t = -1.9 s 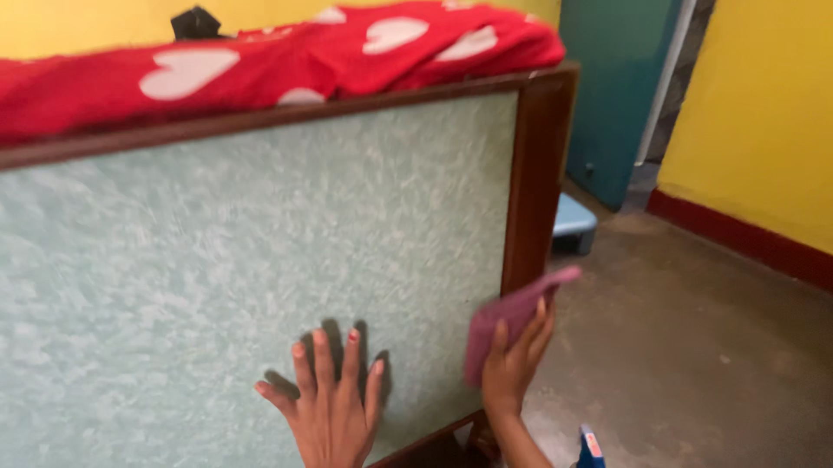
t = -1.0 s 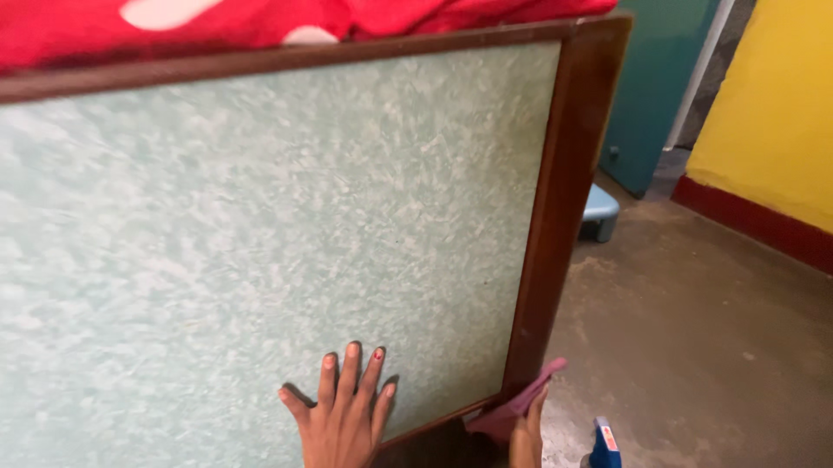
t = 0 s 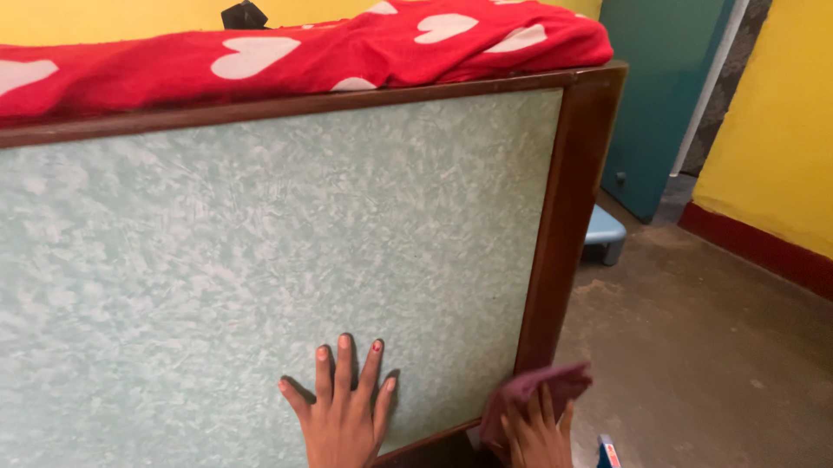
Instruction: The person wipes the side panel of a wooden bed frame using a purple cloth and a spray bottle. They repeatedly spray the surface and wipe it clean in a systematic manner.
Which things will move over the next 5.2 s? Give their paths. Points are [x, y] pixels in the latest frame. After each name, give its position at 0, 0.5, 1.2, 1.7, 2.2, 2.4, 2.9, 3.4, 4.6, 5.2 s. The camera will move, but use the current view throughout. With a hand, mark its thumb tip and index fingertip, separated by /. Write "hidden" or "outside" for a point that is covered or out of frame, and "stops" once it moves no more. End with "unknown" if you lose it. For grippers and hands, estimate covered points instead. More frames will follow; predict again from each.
purple cloth: [531, 402] [564, 189] [509, 193] [208, 186] [313, 161] [469, 158] [321, 264] [128, 371] [299, 466] [349, 419]
left hand: [389, 380]/[372, 344] [385, 381]/[373, 342] [378, 305]/[362, 256] [195, 242]/[156, 169] [338, 198]/[297, 132] [472, 197]/[459, 131] [318, 309]/[293, 252] [177, 416]/[85, 363] outside/[275, 467] [363, 460]/[329, 405]
right hand: [505, 427]/[509, 397] [523, 228]/[533, 187] [466, 245]/[484, 182] [224, 271]/[178, 187] [336, 225]/[321, 139] [463, 216]/[469, 139] [321, 321]/[317, 255] [177, 431]/[103, 367] outside [384, 460]/[361, 417]

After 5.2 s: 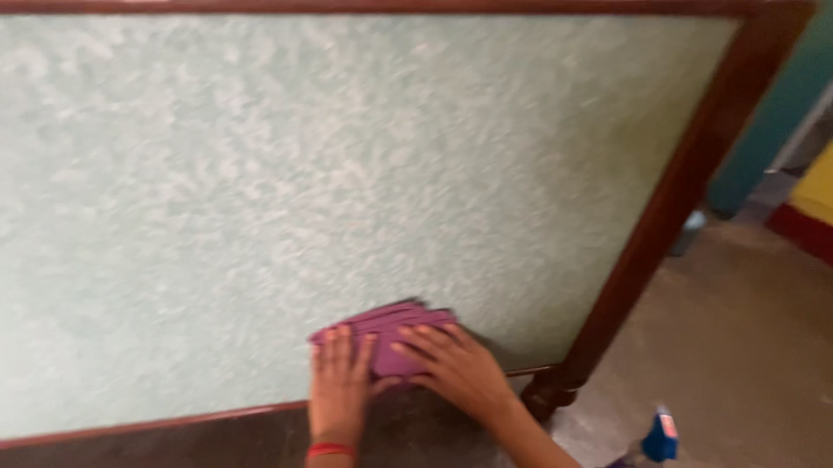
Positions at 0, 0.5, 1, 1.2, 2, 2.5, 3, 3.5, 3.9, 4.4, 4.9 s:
purple cloth: [387, 341] [503, 313] [283, 344] [233, 344] [502, 143] [5, 103] [503, 49] [609, 217] [534, 360] [603, 216] [552, 352]
left hand: [393, 378]/[368, 325] [476, 347]/[503, 304] [275, 397]/[268, 341] [253, 398]/[220, 344] [465, 226]/[504, 111] [130, 205]/outside [521, 108]/[518, 11] [602, 259]/[630, 215] [520, 392]/[541, 354] [602, 258]/[611, 214] [548, 376]/[577, 355]
right hand: [415, 380]/[400, 340] [499, 359]/[514, 309] [292, 400]/[286, 346] [263, 402]/[239, 345] [499, 198]/[518, 125] [74, 182]/outside [506, 120]/[540, 21] [586, 269]/[630, 234] [531, 399]/[551, 359] [613, 266]/[636, 229] [548, 380]/[572, 356]

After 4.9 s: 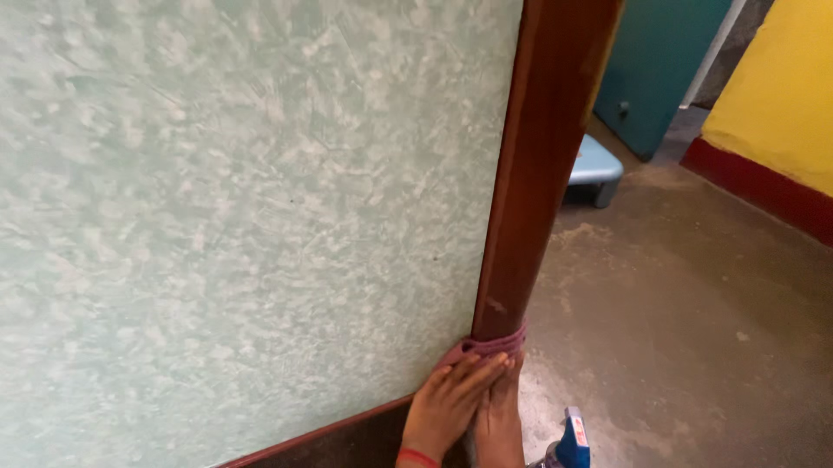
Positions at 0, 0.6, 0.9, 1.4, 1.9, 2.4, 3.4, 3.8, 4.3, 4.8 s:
purple cloth: [484, 356] [417, 215] [326, 72] [420, 343] [311, 280] [91, 128] outside outside [85, 418] [204, 353]
left hand: [480, 387]/[507, 361] [416, 259]/[403, 200] [336, 141]/[308, 31] [414, 378]/[417, 342] [317, 313]/[301, 262] [126, 189]/[57, 85] [6, 258]/outside outside [107, 445]/[64, 412] [207, 395]/[176, 336]
right hand: [484, 387]/[510, 355] [417, 272]/[444, 208] [360, 162]/[360, 72] [416, 384]/[426, 344] [328, 328]/[321, 269] [159, 216]/[115, 127] [40, 284]/outside outside [107, 465]/[70, 431] [235, 400]/[224, 347]

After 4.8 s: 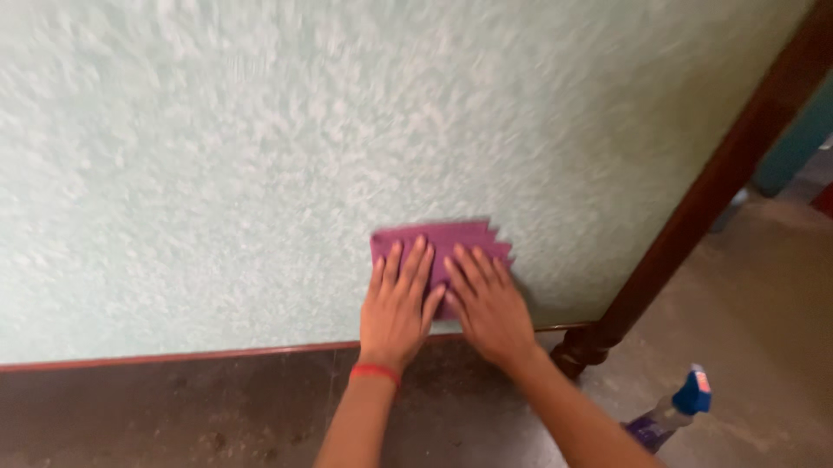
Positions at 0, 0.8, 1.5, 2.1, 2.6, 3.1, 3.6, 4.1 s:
purple cloth: [440, 263] [462, 228] [505, 203] [602, 209] [528, 337] [488, 107] [484, 240] [479, 294]
left hand: [441, 289]/[428, 247] [459, 254]/[448, 223] [516, 224]/[505, 181] [594, 236]/[611, 197] [525, 360]/[523, 331] [495, 142]/[474, 92] [484, 265]/[475, 234] [481, 317]/[472, 285]
right hand: [452, 299]/[451, 262] [472, 257]/[474, 230] [521, 233]/[530, 194] [593, 243]/[625, 215] [531, 372]/[544, 339] [512, 157]/[521, 104] [495, 273]/[507, 242] [487, 326]/[495, 293]

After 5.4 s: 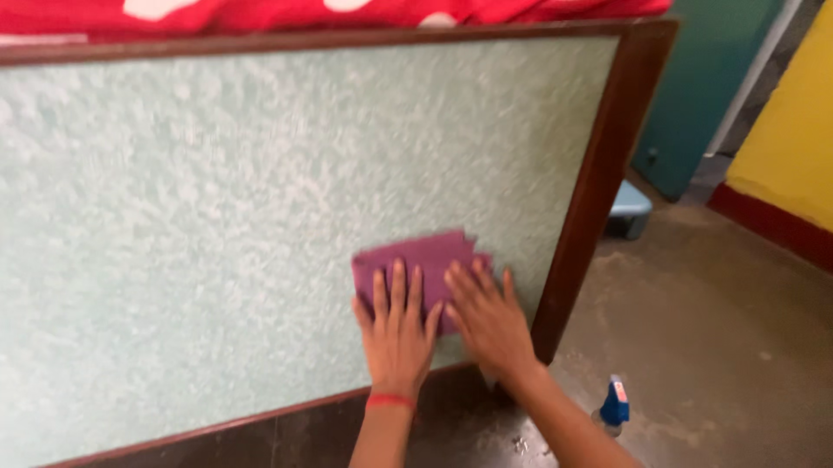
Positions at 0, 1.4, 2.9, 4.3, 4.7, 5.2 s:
purple cloth: [419, 279] [396, 237] [244, 192] [348, 277] [345, 132] [408, 349]
left hand: [438, 305]/[415, 266] [415, 263]/[385, 229] [274, 221]/[220, 182] [360, 303]/[337, 265] [361, 168]/[337, 117] [412, 373]/[402, 349]
right hand: [453, 310]/[450, 275] [424, 273]/[425, 230] [292, 232]/[265, 189] [377, 304]/[364, 269] [374, 177]/[369, 128] [420, 377]/[421, 350]

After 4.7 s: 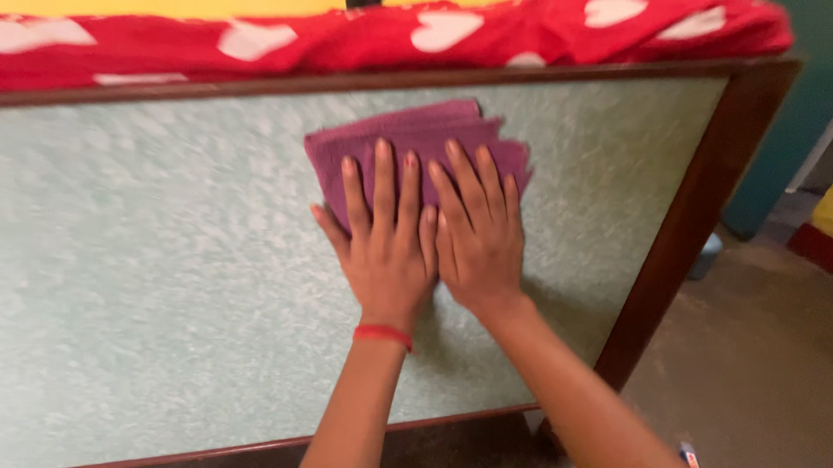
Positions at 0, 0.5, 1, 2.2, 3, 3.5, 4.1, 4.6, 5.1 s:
purple cloth: [416, 169] [459, 374] [537, 183] [586, 359] [562, 136] [564, 241] [517, 338] [454, 138] [469, 321]
left hand: [430, 203]/[409, 154] [462, 399]/[453, 374] [538, 215]/[534, 169] [587, 390]/[603, 360] [564, 171]/[541, 118] [553, 276]/[554, 238] [515, 369]/[503, 333] [451, 172]/[435, 112] [462, 346]/[454, 316]
right hand: [442, 213]/[441, 165] [471, 405]/[473, 377] [555, 211]/[572, 172] [591, 371]/[614, 349] [573, 177]/[592, 123] [571, 273]/[595, 238] [522, 377]/[537, 336] [463, 177]/[468, 118] [471, 351]/[478, 321]

